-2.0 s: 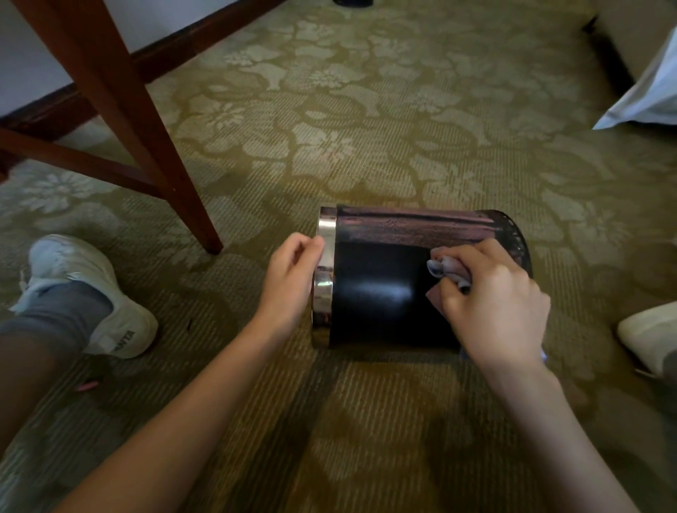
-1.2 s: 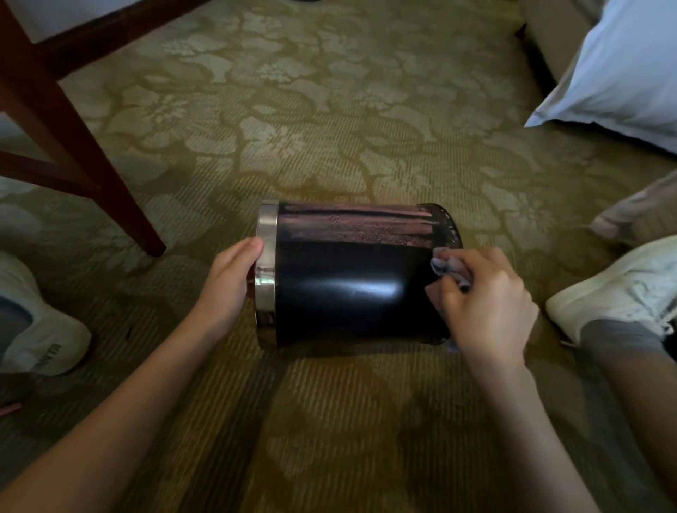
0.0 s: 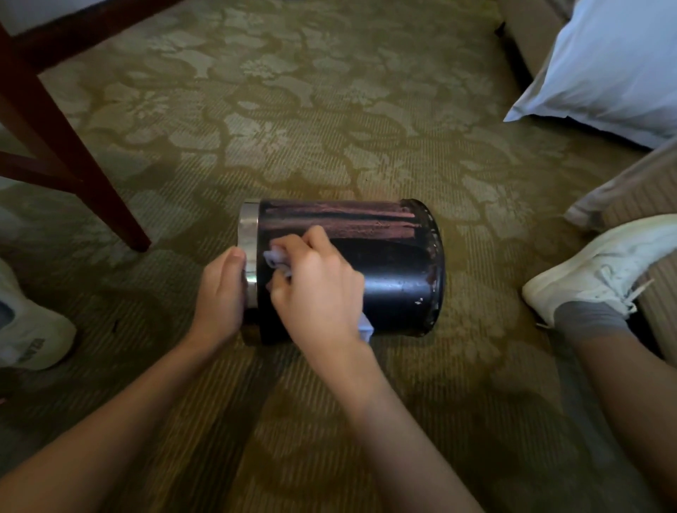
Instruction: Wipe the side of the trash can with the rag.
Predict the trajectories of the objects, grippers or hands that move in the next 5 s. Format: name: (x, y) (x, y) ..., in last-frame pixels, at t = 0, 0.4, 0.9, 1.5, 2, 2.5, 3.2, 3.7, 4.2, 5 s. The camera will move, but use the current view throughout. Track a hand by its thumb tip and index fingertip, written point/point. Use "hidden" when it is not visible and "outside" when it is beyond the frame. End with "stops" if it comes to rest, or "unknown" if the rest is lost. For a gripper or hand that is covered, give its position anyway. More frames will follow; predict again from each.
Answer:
black trash can with chrome rim: (344, 269) (341, 273) (343, 275) (347, 284) (344, 289) (346, 291) (352, 294) (345, 300) (344, 301) (340, 248)
lavender cleaning rag: (307, 286) (424, 271) (321, 264) (275, 315) (413, 287) (318, 281) (275, 307) (431, 294) (407, 295) (373, 253)
left hand: (238, 248)/(260, 271) (239, 254)/(267, 269) (239, 257)/(261, 277) (243, 288)/(263, 301) (238, 300)/(260, 327) (237, 301)/(253, 331) (246, 307)/(256, 335) (236, 313)/(255, 342) (237, 260)/(260, 284) (245, 256)/(265, 278)
right hand: (273, 269)/(270, 250) (425, 265)/(425, 246) (332, 262)/(335, 241) (244, 298)/(250, 270) (411, 283)/(418, 263) (322, 286)/(328, 257) (240, 287)/(245, 268) (435, 265)/(436, 245) (417, 273)/(418, 252) (363, 253)/(371, 229)

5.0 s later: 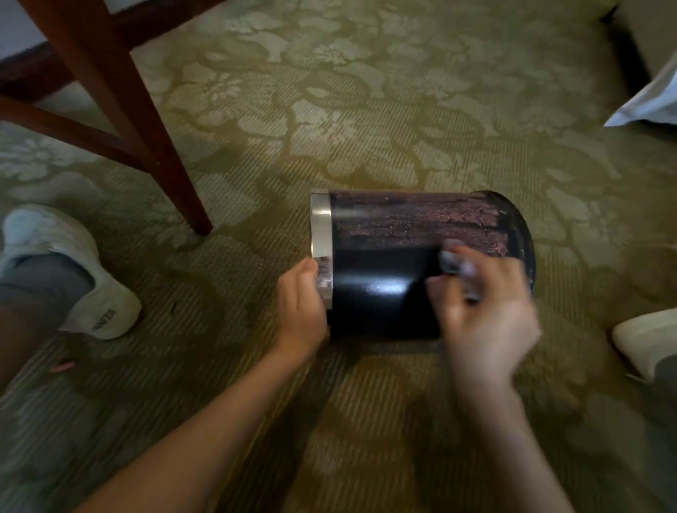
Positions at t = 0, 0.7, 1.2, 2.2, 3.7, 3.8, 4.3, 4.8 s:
black trash can with chrome rim: (418, 265) (411, 269) (411, 269) (412, 276) (408, 282) (408, 280) (412, 282) (423, 289)
lavender cleaning rag: (457, 277) (508, 297) (418, 292) (514, 285) (526, 360) (548, 362) (570, 401) (541, 373)
left hand: (311, 261)/(330, 288) (307, 269)/(321, 298) (309, 280)/(323, 307) (309, 291)/(326, 318) (307, 291)/(317, 322) (306, 287)/(318, 317) (311, 285)/(318, 307) (457, 369)/(450, 340)
right hand: (444, 276)/(458, 249) (522, 277)/(524, 251) (413, 267)/(412, 240) (510, 268)/(518, 244) (590, 313)/(542, 286) (608, 306)/(554, 291) (652, 335)/(614, 342) (615, 297)/(573, 303)

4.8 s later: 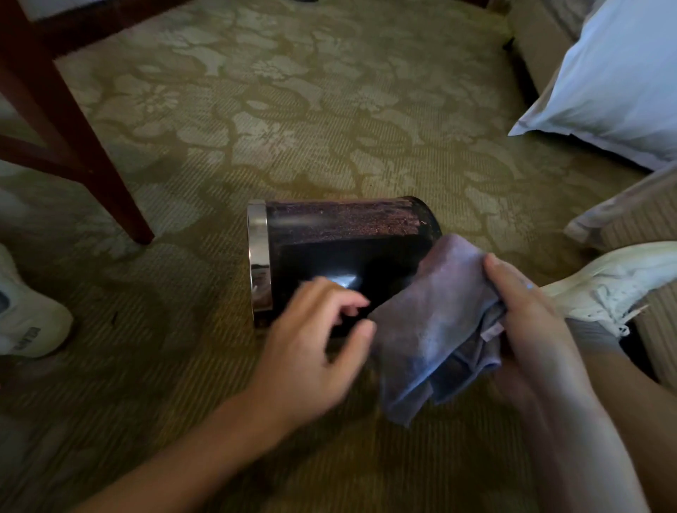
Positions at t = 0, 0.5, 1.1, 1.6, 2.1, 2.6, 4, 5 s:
lavender cleaning rag: (436, 323) (427, 329) (440, 345) (428, 321) (424, 374) (462, 334) (397, 342) (409, 269)
left hand: (368, 324)/(365, 304) (428, 300)/(415, 273) (427, 305)/(425, 290) (358, 285)/(380, 307) (357, 279)/(367, 292) (385, 312)/(402, 342) (406, 303)/(402, 311) (248, 251)/(268, 272)
right hand: (479, 257)/(453, 265) (444, 335)/(425, 273) (477, 334)/(440, 289) (527, 295)/(517, 288) (525, 345)/(522, 333) (530, 343)/(543, 361) (405, 321)/(394, 311) (395, 245)/(411, 232)

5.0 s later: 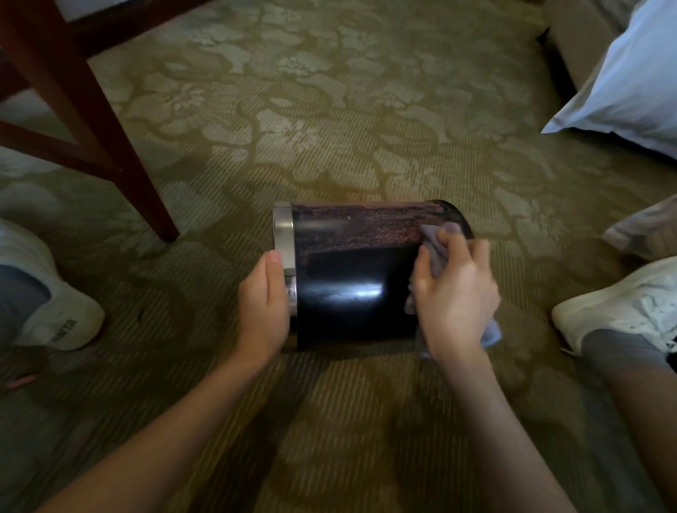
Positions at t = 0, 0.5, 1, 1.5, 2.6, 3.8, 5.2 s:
black trash can with chrome rim: (372, 275) (374, 280) (378, 283) (381, 287) (378, 302) (387, 325) (380, 291)
lavender cleaning rag: (439, 277) (462, 297) (344, 281) (319, 294) (437, 298) (317, 322) (461, 289)
left hand: (273, 254)/(293, 276) (274, 267)/(295, 290) (271, 274)/(289, 300) (273, 287)/(295, 302) (269, 286)/(290, 309) (275, 347)/(289, 360) (278, 252)/(288, 279)
right hand: (425, 252)/(442, 238) (459, 258)/(463, 239) (336, 270)/(340, 244) (293, 271)/(297, 256) (437, 255)/(448, 246) (300, 296)/(305, 279) (462, 244)/(468, 237)

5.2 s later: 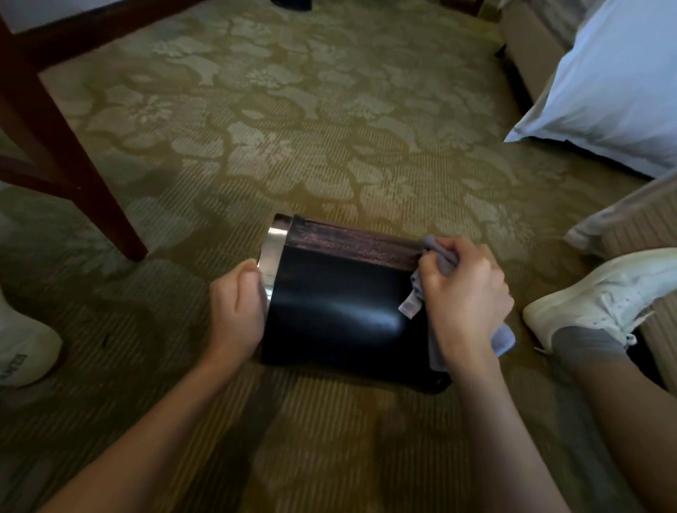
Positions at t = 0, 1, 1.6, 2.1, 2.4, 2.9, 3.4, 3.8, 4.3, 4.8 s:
black trash can with chrome rim: (358, 303) (365, 310) (365, 321) (370, 322) (368, 325) (369, 327) (368, 332) (370, 333) (368, 334) (364, 343)
lavender cleaning rag: (436, 296) (400, 306) (452, 348) (291, 335) (458, 354) (306, 327) (387, 328) (364, 331) (375, 332) (468, 353)
left hand: (253, 268)/(263, 295) (262, 264)/(284, 292) (257, 286)/(289, 317) (253, 294)/(273, 321) (256, 292)/(284, 323) (256, 301)/(282, 328) (256, 309)/(273, 342) (255, 316)/(269, 350) (252, 302)/(273, 319) (257, 298)/(286, 320)
right hand: (434, 252)/(439, 245) (390, 284)/(398, 271) (458, 308)/(468, 301) (281, 318)/(286, 295) (459, 308)/(469, 302) (308, 305)/(316, 286) (378, 300)/(386, 290) (359, 304)/(367, 291) (346, 302)/(357, 292) (458, 296)/(464, 294)

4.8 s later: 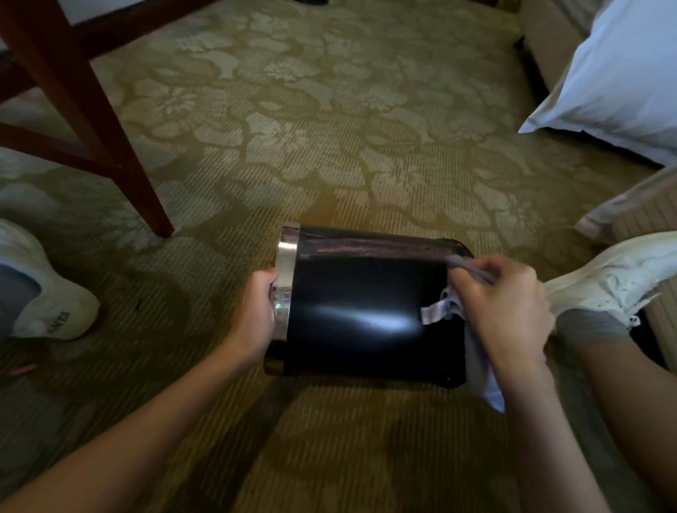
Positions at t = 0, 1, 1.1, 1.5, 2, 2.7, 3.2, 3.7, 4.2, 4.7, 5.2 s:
black trash can with chrome rim: (370, 306) (372, 271) (371, 252) (363, 238) (361, 246) (365, 255) (364, 264) (362, 265) (365, 280) (368, 293) (367, 240)
lavender cleaning rag: (465, 315) (446, 286) (443, 272) (388, 245) (443, 269) (320, 266) (406, 278) (452, 286) (449, 315) (461, 355) (442, 313)
left hand: (274, 262)/(299, 284) (283, 239)/(307, 263) (283, 226)/(305, 251) (271, 233)/(281, 255) (272, 242)/(283, 269) (268, 267)/(280, 290) (265, 280)/(276, 305) (265, 285)/(277, 313) (265, 254)/(284, 285) (265, 283)/(280, 319) (284, 243)/(300, 261)
right hand: (457, 262)/(463, 262) (444, 244)/(448, 240) (441, 229)/(446, 225) (371, 223)/(378, 217) (436, 236)/(442, 231) (326, 254)/(335, 238) (403, 253)/(410, 245) (443, 257)/(448, 253) (450, 288)/(455, 279) (498, 310)/(497, 303) (474, 279)/(474, 269)

